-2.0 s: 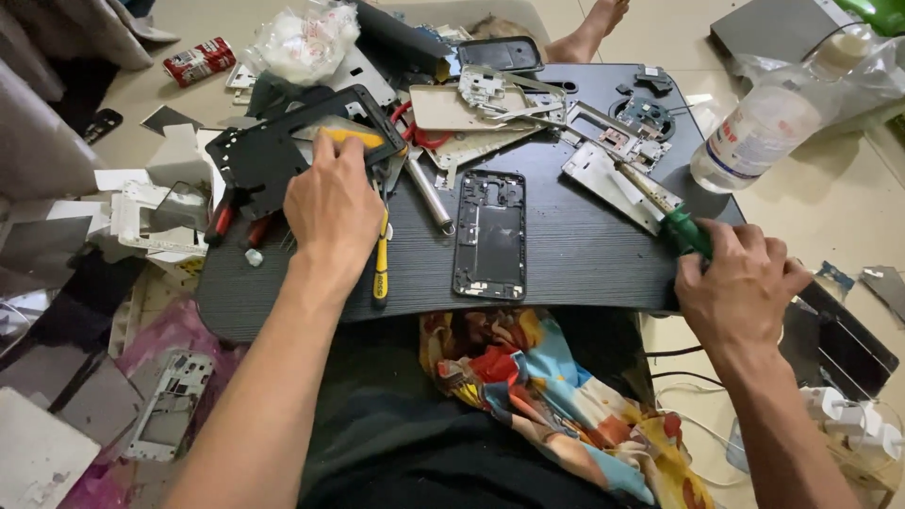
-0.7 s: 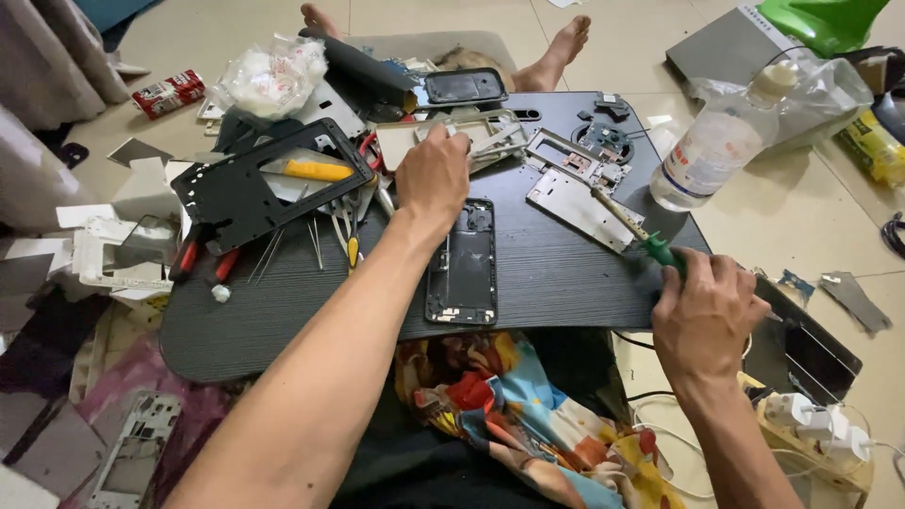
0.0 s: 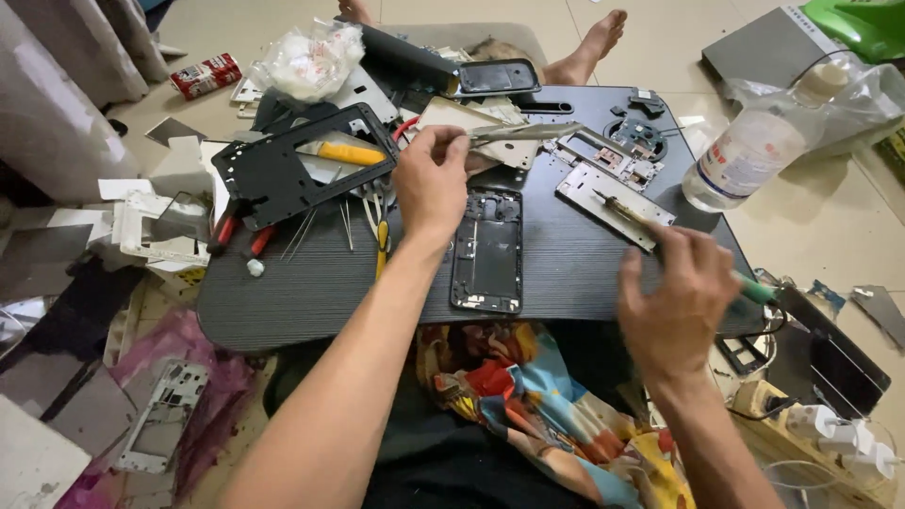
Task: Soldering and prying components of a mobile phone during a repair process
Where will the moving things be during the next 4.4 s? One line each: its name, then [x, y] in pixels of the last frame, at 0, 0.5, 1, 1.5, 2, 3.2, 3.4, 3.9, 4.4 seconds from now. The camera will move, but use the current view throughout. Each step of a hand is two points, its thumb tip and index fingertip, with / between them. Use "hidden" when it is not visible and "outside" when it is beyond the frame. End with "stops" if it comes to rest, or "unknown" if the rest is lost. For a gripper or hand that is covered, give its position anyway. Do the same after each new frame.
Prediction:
black phone back housing: [488, 252] [488, 252] [488, 252] [488, 252] [488, 252] [522, 276] stops
silver phone midframe: [516, 131] [504, 168] [484, 221] [498, 218] [474, 184] [478, 140] stops
curved metal tweezers: [495, 137] [487, 175] [453, 194] [447, 210] [440, 230] [438, 245] [448, 247] [474, 257] [477, 258]
beige perforated metal plate: [506, 150] [500, 160] [489, 176] [485, 160] stops
left hand: [463, 144]/[467, 137] [457, 160]/[462, 146] [478, 215]/[453, 205] [464, 195]/[487, 237] [419, 195]/[457, 218] [454, 236]/[436, 267] [455, 248]/[444, 253] [466, 264]/[467, 254] [469, 265]/[475, 257]
right hand: [633, 249]/[648, 220] [561, 176]/[543, 165] [519, 235]/[512, 193] [533, 232]/[528, 209] [518, 188]/[519, 166] [526, 346]/[554, 251] [505, 312]/[565, 244] stops

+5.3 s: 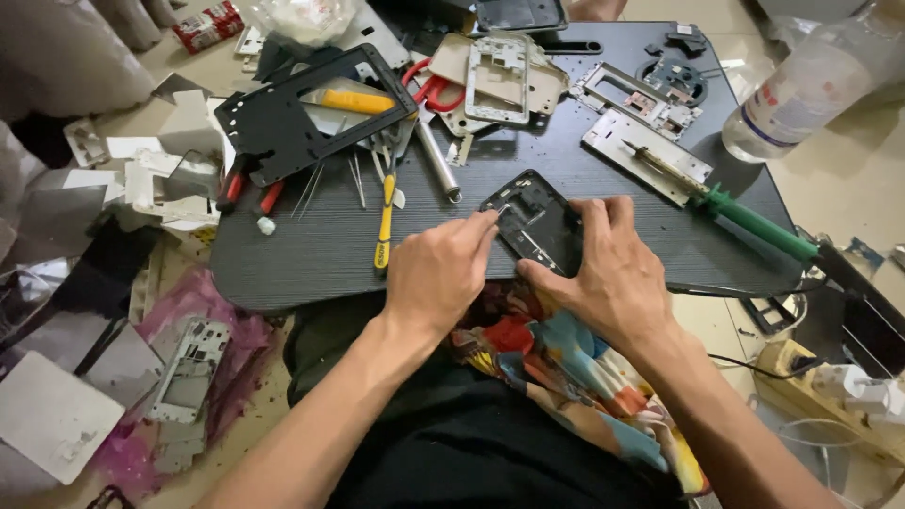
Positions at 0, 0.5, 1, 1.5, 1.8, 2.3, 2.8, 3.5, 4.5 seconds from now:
left hand: [485, 231]/[489, 215] [492, 203]/[495, 197] [500, 217]/[510, 219] [501, 216]/[503, 211] [506, 219]/[509, 216] [497, 216]/[502, 212] [502, 222]/[507, 218] [482, 225]/[486, 220] [484, 226]/[488, 214]
right hand: [525, 267]/[582, 202] [522, 270]/[582, 202] [525, 265]/[575, 206] [523, 266]/[574, 205] [520, 263]/[574, 204] [518, 267]/[569, 206] [517, 265]/[571, 207] [520, 263]/[572, 205] [522, 266]/[565, 191]

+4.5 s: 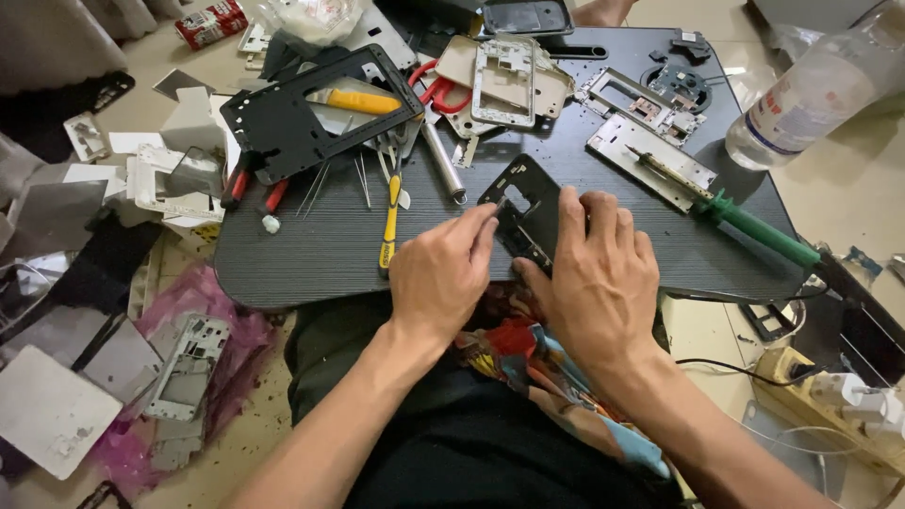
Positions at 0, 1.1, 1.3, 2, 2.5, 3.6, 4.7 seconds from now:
black phone back housing: [539, 221] [545, 228] [547, 233] [543, 243] [533, 249] [532, 250] [546, 238]
curved metal tweezers: [495, 211] [452, 194] [461, 199] [489, 229] [499, 247] [478, 235] [479, 228]
left hand: [490, 222]/[494, 210] [454, 205]/[452, 186] [460, 213]/[459, 193] [481, 239]/[482, 237] [490, 264]/[493, 258] [479, 254]/[475, 239] [469, 240]/[471, 237]
right hand: [526, 264]/[572, 189] [585, 223]/[576, 202] [586, 225]/[574, 205] [536, 281]/[568, 215] [517, 284]/[559, 220] [515, 283]/[555, 222] [532, 269]/[558, 207]

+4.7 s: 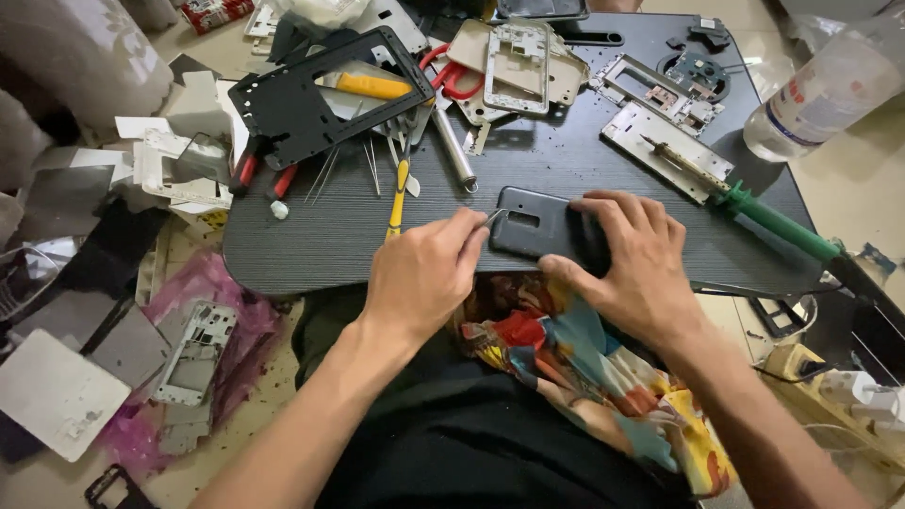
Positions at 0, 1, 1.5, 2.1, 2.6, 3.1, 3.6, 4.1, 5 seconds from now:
curved metal tweezers: [489, 219] [491, 230] [494, 225] [493, 219] [500, 215] [508, 210] [508, 216] [505, 208] [510, 207]
left hand: [480, 231]/[481, 228] [483, 248]/[485, 238] [487, 240]/[484, 235] [488, 230]/[489, 226] [494, 225]/[496, 220] [506, 229]/[499, 221] [500, 231]/[502, 226] [496, 218]/[500, 214] [506, 220]/[504, 215]
right hand: [542, 262]/[570, 200] [541, 260]/[567, 197] [543, 259]/[567, 198] [517, 257]/[573, 214] [517, 255]/[571, 213] [515, 256]/[571, 212] [518, 254]/[570, 212] [534, 264]/[576, 198] [541, 244]/[593, 191]

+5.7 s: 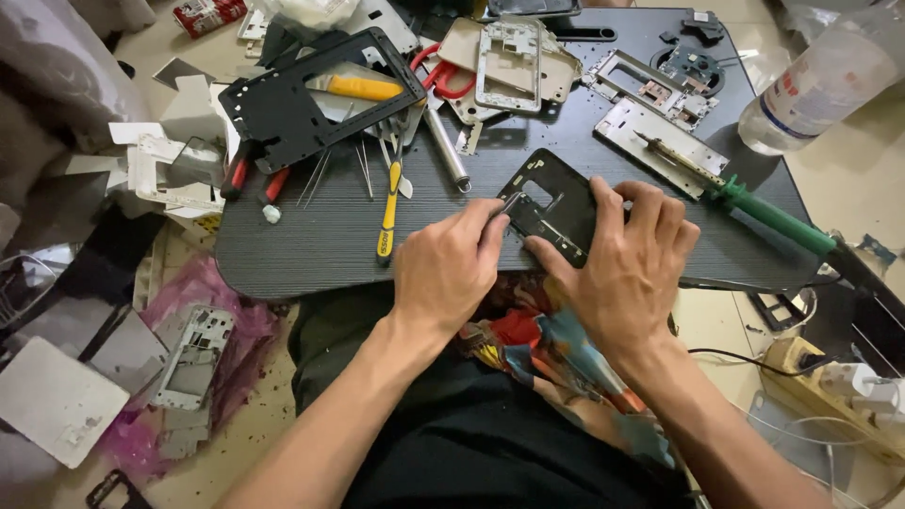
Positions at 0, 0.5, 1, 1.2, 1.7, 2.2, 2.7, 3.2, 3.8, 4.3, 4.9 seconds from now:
curved metal tweezers: [505, 206] [515, 214] [473, 201] [476, 193] [486, 175] stops
small flat metal piece: [470, 137] [470, 137] [470, 137] [470, 137] [483, 170] [495, 202] [514, 198] [518, 193] [528, 201] hidden hidden
left hand: [496, 221]/[495, 208] [507, 224]/[511, 212] [471, 202]/[463, 189] [483, 146]/[462, 152] [475, 133]/[464, 127] [489, 185]/[498, 186] [511, 207]/[506, 202] [517, 198]/[508, 209] [523, 208]/[515, 215] stops
right hand: [530, 236]/[599, 177] [529, 242]/[599, 182] [531, 237]/[595, 190] [530, 237]/[591, 188] [534, 235]/[581, 186] [535, 248]/[592, 179] [534, 247]/[597, 179] [541, 250]/[595, 183] [546, 249]/[594, 183] [545, 248]/[594, 188] [533, 245]/[591, 191]

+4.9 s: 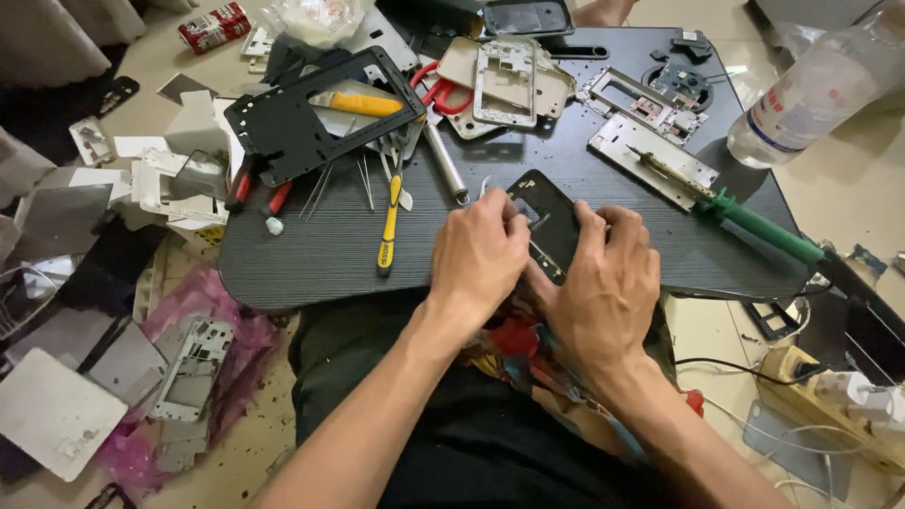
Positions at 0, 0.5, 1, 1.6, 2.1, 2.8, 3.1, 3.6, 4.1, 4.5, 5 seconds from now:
black phone back housing: [553, 232] [554, 231] [552, 230] [551, 228] [551, 228] [551, 227] [547, 227] [545, 230] [568, 226] [579, 233] [554, 244]
small flat metal piece: hidden hidden hidden hidden hidden [510, 210] [493, 198] hidden hidden hidden hidden
left hand: [516, 220]/[507, 226] [518, 216]/[508, 218] [515, 216]/[510, 222] [516, 214]/[509, 220] [514, 212]/[508, 220] [505, 209]/[507, 200] [483, 201]/[490, 191] [465, 190]/[473, 170] [449, 209]/[469, 183] [454, 190]/[471, 179] [471, 199]/[470, 197]
right hand: [530, 254]/[586, 202] [529, 248]/[587, 201] [527, 256]/[583, 201] [525, 256]/[582, 199] [519, 253]/[584, 200] [524, 253]/[582, 199] [531, 250]/[574, 200] [530, 249]/[571, 204] [544, 236]/[613, 198] [542, 240]/[612, 212] [549, 233]/[560, 230]

